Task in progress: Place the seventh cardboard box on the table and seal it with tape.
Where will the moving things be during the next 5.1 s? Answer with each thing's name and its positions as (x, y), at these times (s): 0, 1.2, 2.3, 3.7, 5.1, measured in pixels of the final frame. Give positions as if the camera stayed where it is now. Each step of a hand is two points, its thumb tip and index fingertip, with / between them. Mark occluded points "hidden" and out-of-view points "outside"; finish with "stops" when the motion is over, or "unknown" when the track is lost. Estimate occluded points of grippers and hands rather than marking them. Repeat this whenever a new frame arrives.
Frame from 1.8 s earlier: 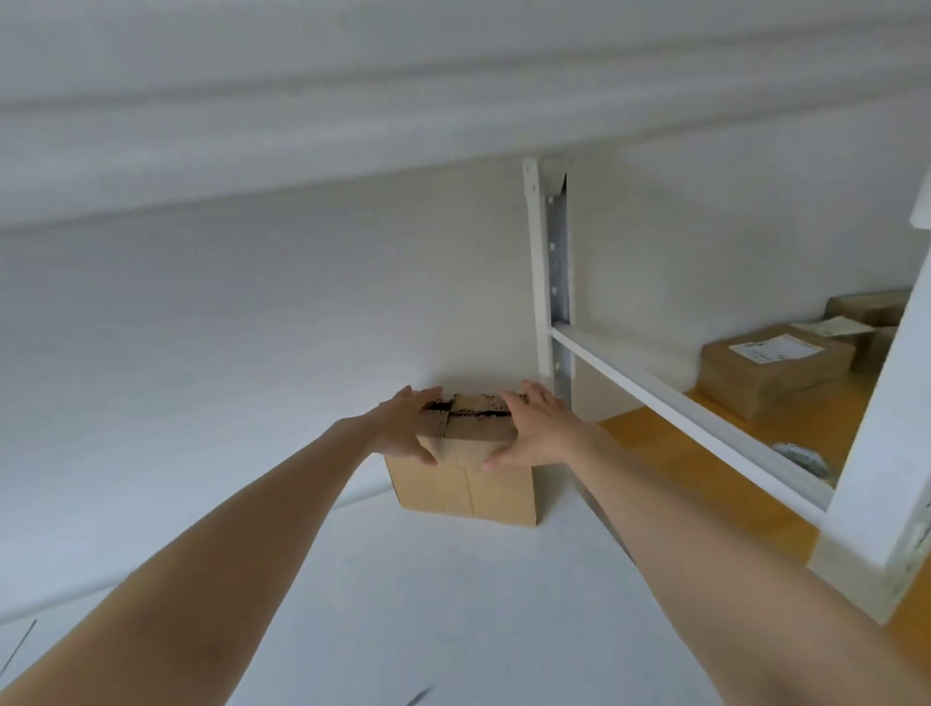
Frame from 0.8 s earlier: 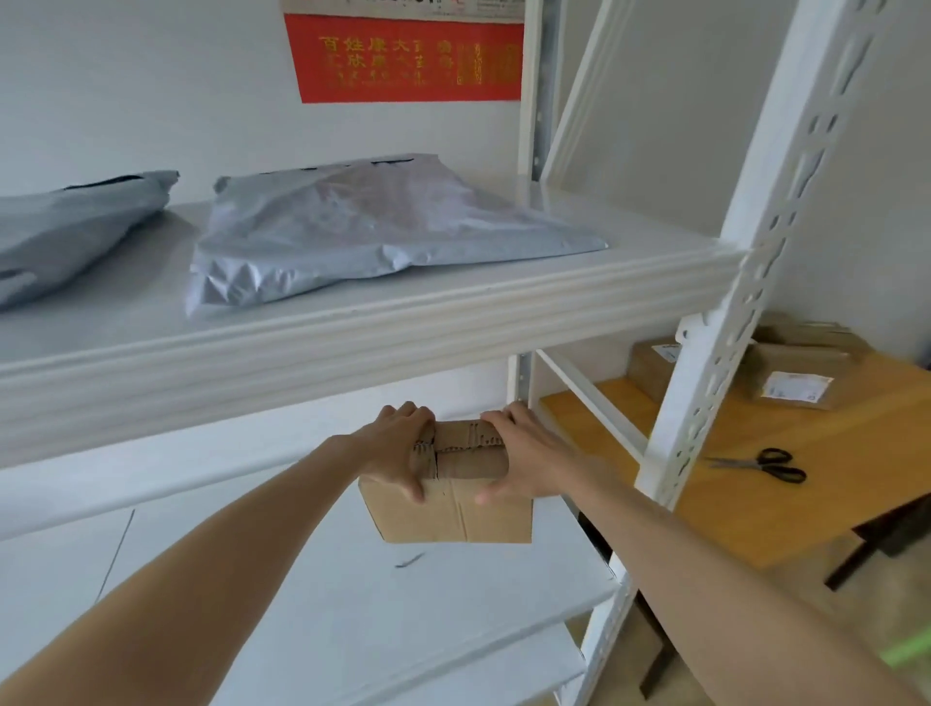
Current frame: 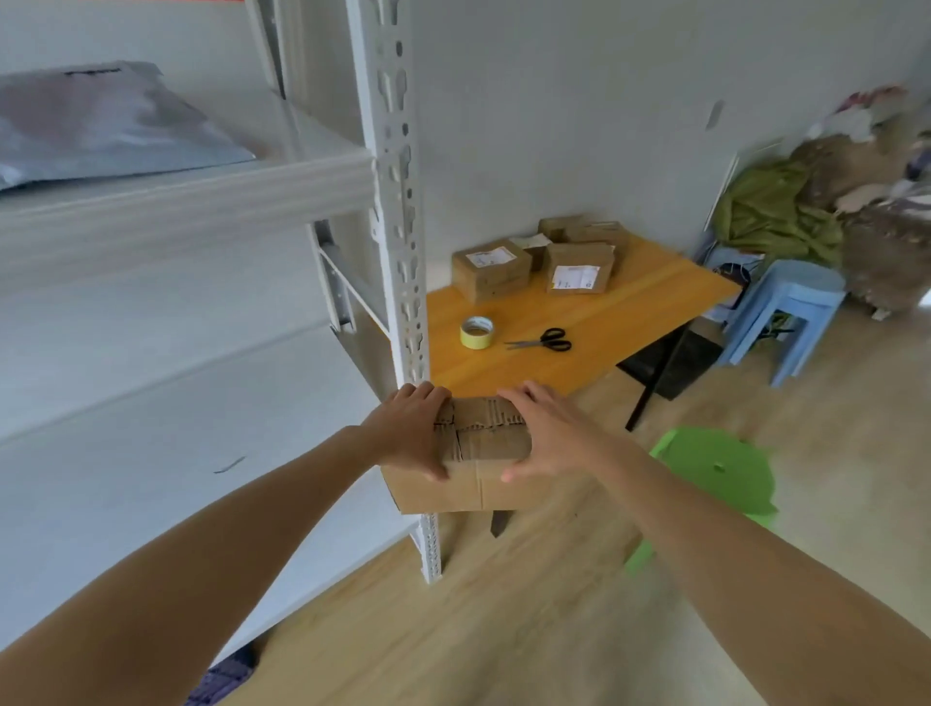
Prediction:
brown cardboard box: (473, 454) (561, 292) (539, 270) stops
roll of clear yellowish tape: (477, 332) (477, 332) (477, 332) (486, 326) (471, 291)
left hand: (450, 480)/(454, 398) (552, 312)/(540, 269) (542, 273)/(508, 257) (494, 302)/(485, 302) (481, 288)/(477, 288)
right hand: (498, 475)/(496, 385) (582, 304)/(570, 260) (552, 288)/(535, 259) (537, 270)/(529, 261) (492, 274)/(488, 275)

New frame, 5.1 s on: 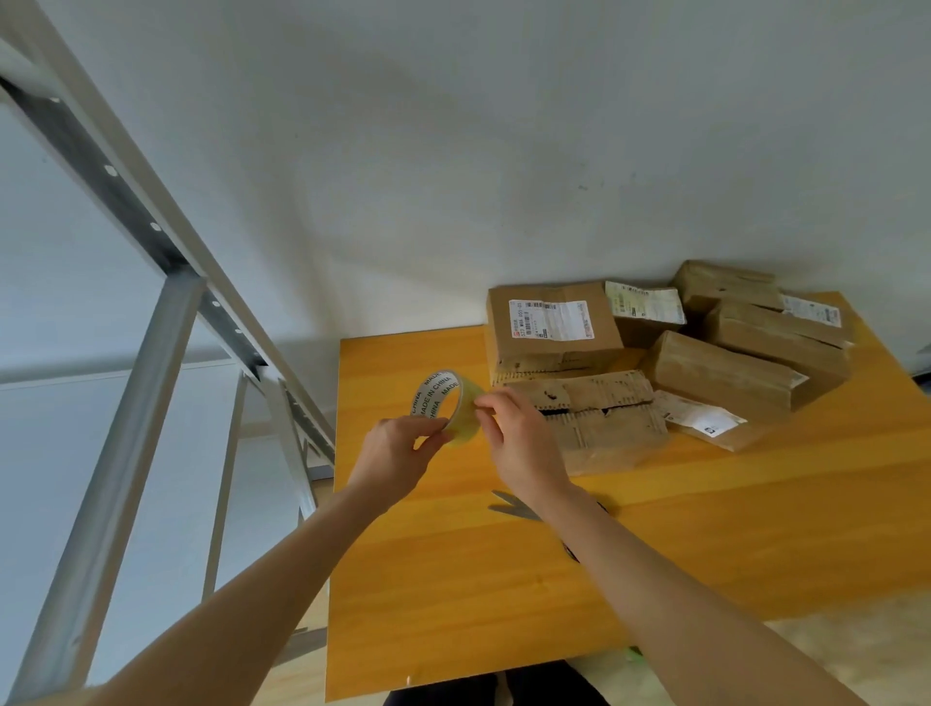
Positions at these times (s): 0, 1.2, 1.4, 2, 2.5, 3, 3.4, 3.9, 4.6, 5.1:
roll of clear yellowish tape: (447, 406) (477, 409) (471, 395) (466, 382) (468, 379) (451, 390) (434, 405) (434, 414) (431, 419) (431, 428)
left hand: (446, 430)/(447, 420) (507, 426)/(481, 405) (482, 415)/(449, 366) (483, 402)/(468, 386) (449, 382)/(456, 370) (426, 379)/(430, 373) (404, 406)/(418, 379) (411, 420)/(421, 385) (408, 425)/(425, 385) (405, 437)/(426, 396)
right hand: (481, 409)/(478, 402) (505, 387)/(501, 393) (508, 381)/(511, 384) (508, 371)/(509, 377) (529, 372)/(531, 375) (558, 362)/(564, 366) (604, 376)/(620, 383) (674, 383)/(683, 384) (662, 387)/(667, 388) (659, 394)/(657, 394)

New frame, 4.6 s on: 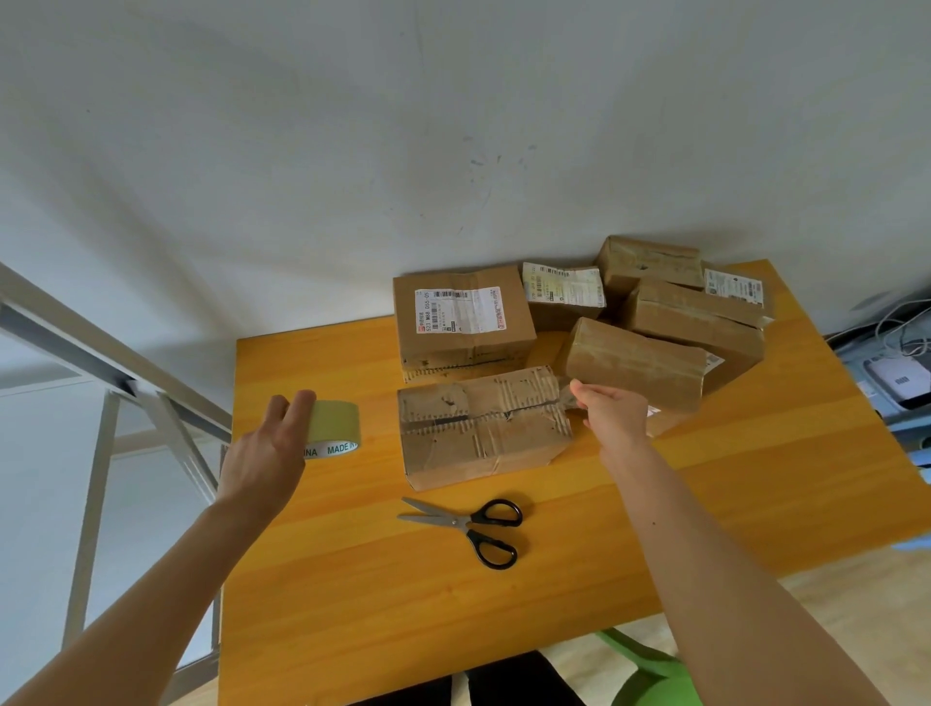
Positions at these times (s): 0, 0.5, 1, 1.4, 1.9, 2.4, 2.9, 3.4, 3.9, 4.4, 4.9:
roll of clear yellowish tape: (329, 429) (331, 437) (332, 436) (333, 436) (329, 434) (330, 435) (330, 432) (326, 435) (327, 439) (327, 448) (338, 444)
left hand: (291, 444)/(306, 399) (290, 457)/(310, 411) (291, 462)/(309, 411) (293, 461)/(311, 412) (292, 455)/(305, 409) (293, 454)/(304, 409) (292, 452)/(301, 408) (286, 455)/(298, 409) (292, 462)/(301, 418) (343, 472)/(312, 437) (354, 452)/(356, 421)
right hand: (570, 383)/(573, 385) (569, 389)/(567, 389) (556, 391)/(567, 401) (551, 390)/(566, 406) (558, 388)/(571, 366) (485, 436)/(508, 383) (453, 444)/(475, 385) (398, 474)/(415, 392) (401, 469)/(411, 397) (373, 471)/(387, 398) (375, 471)/(387, 396)

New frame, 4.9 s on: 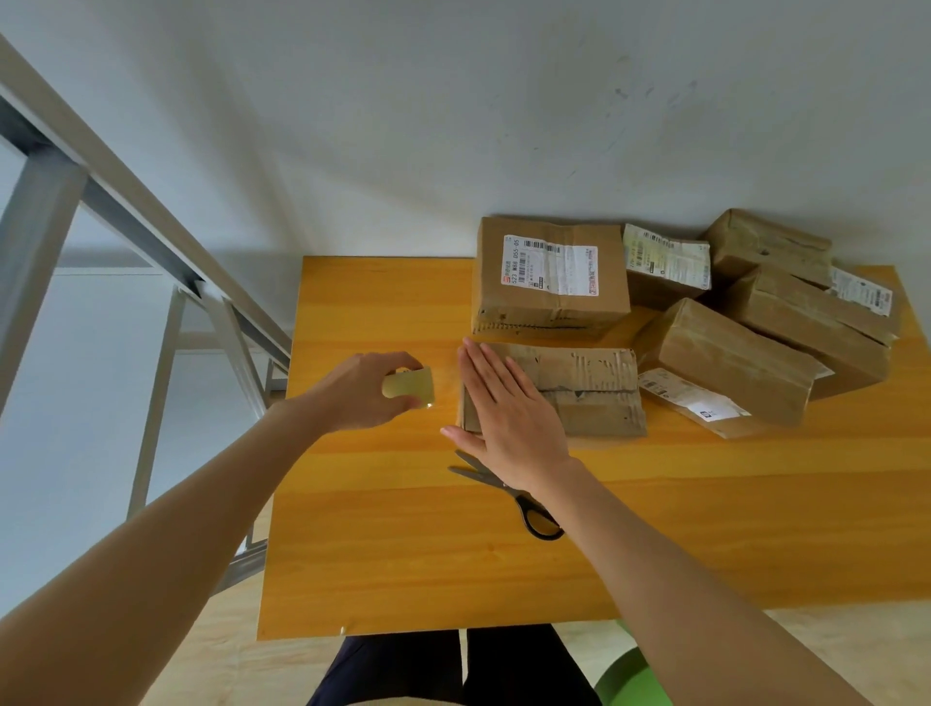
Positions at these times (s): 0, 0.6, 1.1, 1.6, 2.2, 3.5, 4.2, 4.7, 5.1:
roll of clear yellowish tape: (404, 387) (402, 395) (394, 400) (391, 399) (389, 393) (372, 404) (415, 385) (479, 388) (419, 358)
black-handled scissors: (515, 491) (515, 491) (516, 490) (500, 516) (451, 501) (447, 479) stops
left hand: (421, 399)/(424, 366) (418, 400)/(438, 377) (430, 401)/(435, 376) (429, 400)/(436, 373) (428, 395)/(435, 369) (386, 392)/(406, 372) (455, 373)/(464, 351) (506, 377)/(522, 342) (470, 348)/(410, 340)
right hand: (442, 423)/(465, 348) (552, 519)/(555, 478) (541, 512)/(547, 478) (522, 531)/(522, 511) (426, 512)/(444, 525) (453, 492)/(473, 472) (475, 389)/(496, 376) (539, 354)/(533, 357) (600, 348)/(596, 357)

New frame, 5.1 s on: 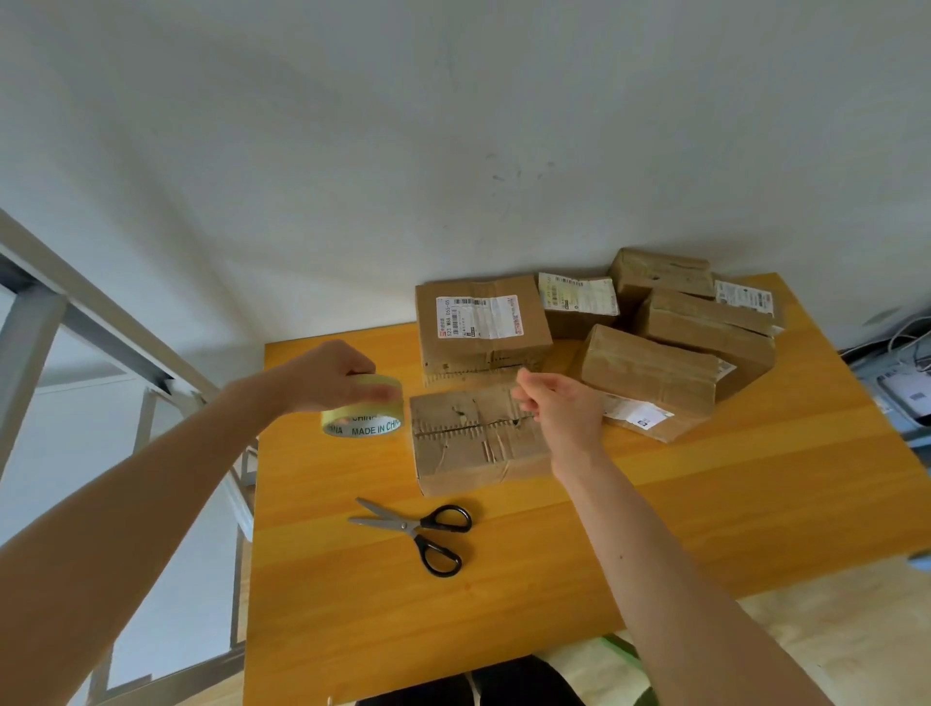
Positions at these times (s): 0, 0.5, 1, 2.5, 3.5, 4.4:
left hand: (405, 390)/(354, 393) (401, 392)/(372, 408) (415, 393)/(385, 414) (421, 386)/(388, 392) (421, 389)/(397, 382) (416, 395)/(415, 392)
right hand: (516, 373)/(514, 381) (546, 372)/(546, 378) (556, 374)/(553, 382) (420, 455)/(443, 387) (448, 539)/(457, 530) (430, 546)/(440, 521)

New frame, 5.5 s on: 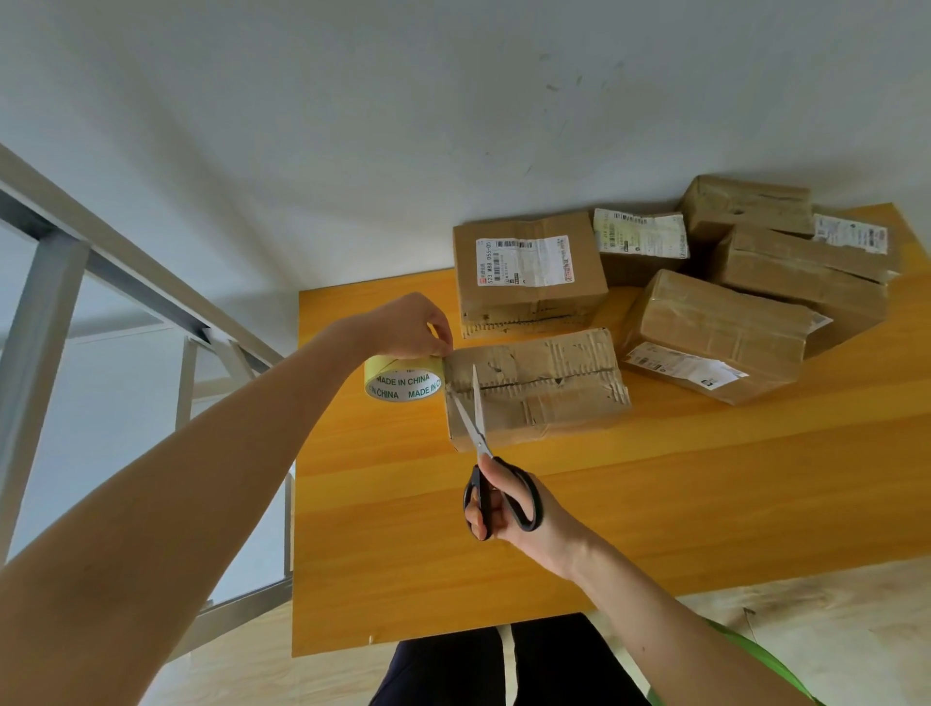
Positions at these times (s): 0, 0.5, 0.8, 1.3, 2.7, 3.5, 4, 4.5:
brown cardboard box: (535, 389) (535, 389) (535, 389) (535, 389) (519, 389) (518, 382) (522, 381) (525, 381)
roll of clear yellowish tape: (403, 376) (407, 369) (410, 370) (396, 380) (382, 438) stops
black-handled scissors: (486, 454) (476, 415) (471, 406) (480, 417) (476, 441) (467, 415) (464, 419) (459, 413)
left hand: (449, 345)/(454, 347) (448, 340)/(450, 344) (447, 340)/(447, 345) (437, 346)/(440, 347) (434, 417)/(417, 385) (453, 411)/(422, 365) (460, 410)/(423, 364) (449, 411)/(435, 370)
right hand: (471, 458)/(479, 502) (463, 420)/(465, 471) (450, 414)/(456, 463) (456, 424)/(479, 469) (443, 449)/(489, 495) (448, 411)/(461, 476) (441, 413)/(458, 488) (427, 427)/(460, 450)

